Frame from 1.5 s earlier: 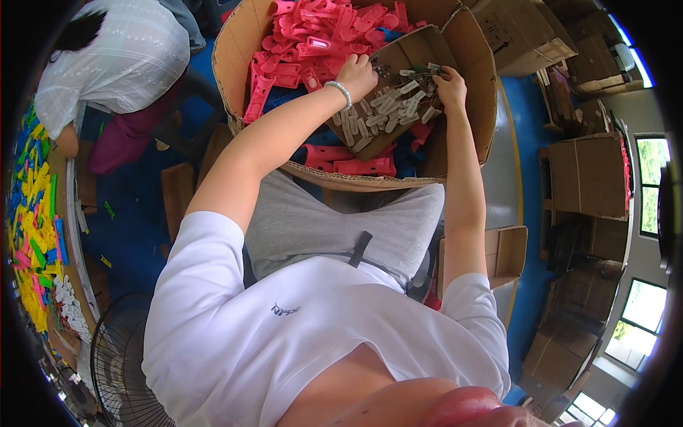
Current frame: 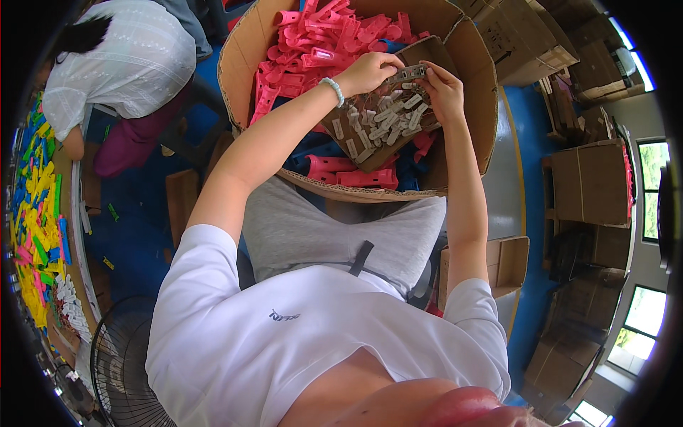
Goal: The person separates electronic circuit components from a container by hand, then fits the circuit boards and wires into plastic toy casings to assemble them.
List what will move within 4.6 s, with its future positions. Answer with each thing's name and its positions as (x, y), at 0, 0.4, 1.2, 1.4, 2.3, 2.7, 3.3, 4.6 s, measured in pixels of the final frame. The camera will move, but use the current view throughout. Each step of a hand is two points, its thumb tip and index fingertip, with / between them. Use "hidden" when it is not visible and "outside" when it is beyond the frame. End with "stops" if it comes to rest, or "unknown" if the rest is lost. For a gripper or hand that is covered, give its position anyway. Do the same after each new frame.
circuit board strip with wires and white modules: (409, 74) (410, 78) (410, 76) (405, 75) (408, 89) (404, 78) (403, 79) (397, 83)
left hand: (395, 69)/(404, 72) (402, 72)/(411, 74) (399, 74)/(409, 78) (397, 69)/(408, 72) (408, 81)/(414, 84) (401, 70)/(407, 75) stops
right hand: (430, 68)/(423, 62) (439, 69)/(435, 64) (435, 70)/(428, 66) (432, 71)/(424, 65) (448, 73)/(441, 70) (424, 69)/(414, 67) (428, 70)/(420, 67) (404, 97)/(398, 89)

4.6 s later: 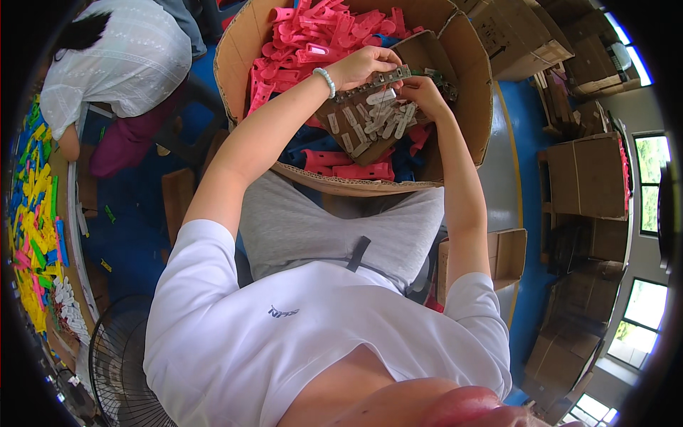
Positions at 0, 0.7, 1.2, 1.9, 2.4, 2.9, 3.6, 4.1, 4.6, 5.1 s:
circuit board strip with wires and white modules: (391, 76) (385, 63) (388, 68) (398, 68) (383, 63) (368, 81) hidden hidden hidden hidden
circuit board strip with wires and white modules: hidden hidden hidden hidden hidden hidden (370, 95) (388, 85) (400, 66) (403, 70)
left hand: (394, 65)/(400, 69) (385, 57)/(389, 59) (386, 55)/(390, 56) (395, 57)/(404, 60) (383, 55)/(388, 54) (362, 71)/(363, 69) (363, 99)/(363, 95) (363, 91)/(377, 83) (387, 66)/(393, 61) (392, 65)/(395, 66)
right hand: (398, 90)/(392, 82) (429, 63)/(437, 54) (404, 65)/(395, 62) (415, 60)/(407, 58) (409, 62)/(408, 55) (442, 78)/(455, 74) (406, 88)/(408, 85) (407, 79)/(404, 76) (421, 60)/(415, 56) (420, 62)/(414, 60)

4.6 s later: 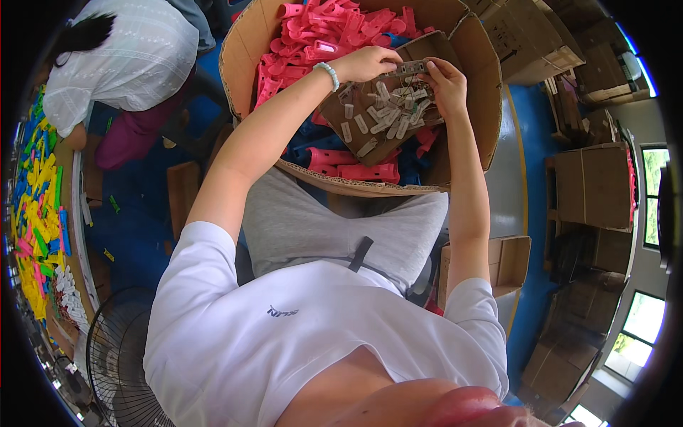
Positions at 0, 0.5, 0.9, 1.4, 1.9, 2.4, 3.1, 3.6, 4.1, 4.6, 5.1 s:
circuit board strip with wires and white modules: (411, 68) (413, 72) (408, 77) (403, 81) (400, 76) (406, 74) (398, 76) (408, 72) (403, 72) (403, 78) (399, 80)
left hand: (398, 68)/(404, 63) (403, 67)/(405, 68) (399, 73)/(403, 77) (404, 77)/(409, 80) (397, 70)/(405, 70) (400, 68)/(404, 70) (399, 66)/(395, 66) (403, 67)/(410, 70) (398, 65)/(408, 69) (398, 73)/(407, 76) (397, 74)/(407, 76)
right hand: (432, 64)/(426, 59) (431, 65)/(425, 62) (426, 70)/(420, 69) (417, 73)/(411, 72) (453, 72)/(460, 69) (424, 69)/(417, 64) (420, 69)/(415, 67) (426, 68)/(421, 63) (426, 68)/(418, 62) (419, 75)/(412, 70) (419, 77)/(411, 71)

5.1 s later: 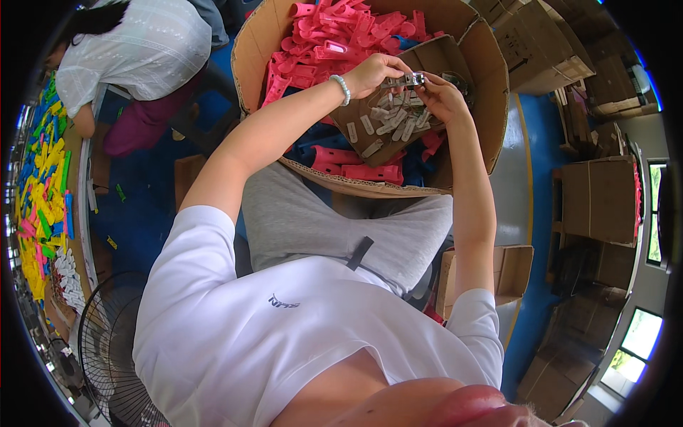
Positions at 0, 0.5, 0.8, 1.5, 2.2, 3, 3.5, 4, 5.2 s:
left hand: (402, 74)/(413, 77) (405, 67)/(413, 71) (402, 68)/(413, 71) (400, 71)/(411, 74) (405, 77)/(403, 74) (400, 75)/(399, 72) (402, 71)/(401, 70) stops
right hand: (426, 78)/(417, 72) (432, 74)/(427, 68) (432, 73)/(426, 65) (427, 77)/(419, 70) (417, 80)/(418, 69) (411, 79)/(414, 67) (414, 76)/(417, 65) (413, 78)/(415, 66) (408, 78)/(411, 63)

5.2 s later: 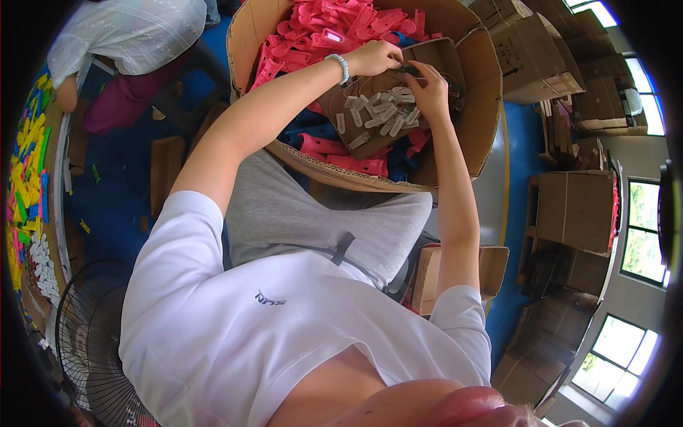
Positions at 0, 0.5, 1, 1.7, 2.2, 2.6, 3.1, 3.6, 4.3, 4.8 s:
circuit board strip with wires and white modules: (407, 69) (408, 70) (410, 67) (411, 69) (422, 72) hidden hidden hidden hidden hidden
small green circuit board with wires: hidden hidden hidden hidden hidden (387, 57) (406, 62) (412, 68) stops
right hand: (406, 76)/(412, 62) (411, 73)/(413, 60) (411, 73)/(414, 61) (410, 73)/(415, 63) (419, 72)/(423, 64) (426, 76)/(426, 64) (414, 75)/(415, 60) (417, 72)/(418, 62) (406, 77)/(410, 61) (407, 76)/(410, 62)

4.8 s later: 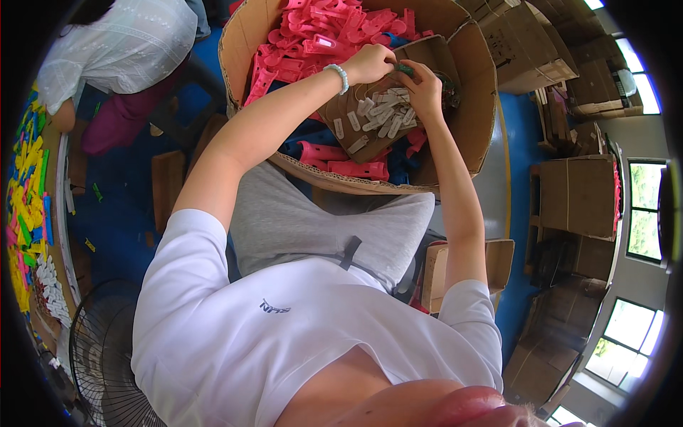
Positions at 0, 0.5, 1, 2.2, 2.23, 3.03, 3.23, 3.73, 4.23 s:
small green circuit board with wires: (403, 68) (406, 69) (459, 72) hidden hidden hidden hidden hidden hidden
left hand: (392, 67)/(394, 62) (394, 67)/(394, 63) (383, 56)/(381, 56) (376, 31)/(375, 29) (377, 31)/(376, 30) (396, 72)/(397, 60) (392, 60)/(396, 52) (387, 61)/(386, 61) (393, 64)/(393, 61)
right hand: (401, 76)/(403, 62) (402, 72)/(404, 60) (452, 76)/(466, 64) (378, 77)/(382, 66) (378, 78)/(382, 67) (411, 67)/(414, 57) (410, 64)/(413, 51) (406, 66)/(408, 55) (446, 71)/(459, 55)

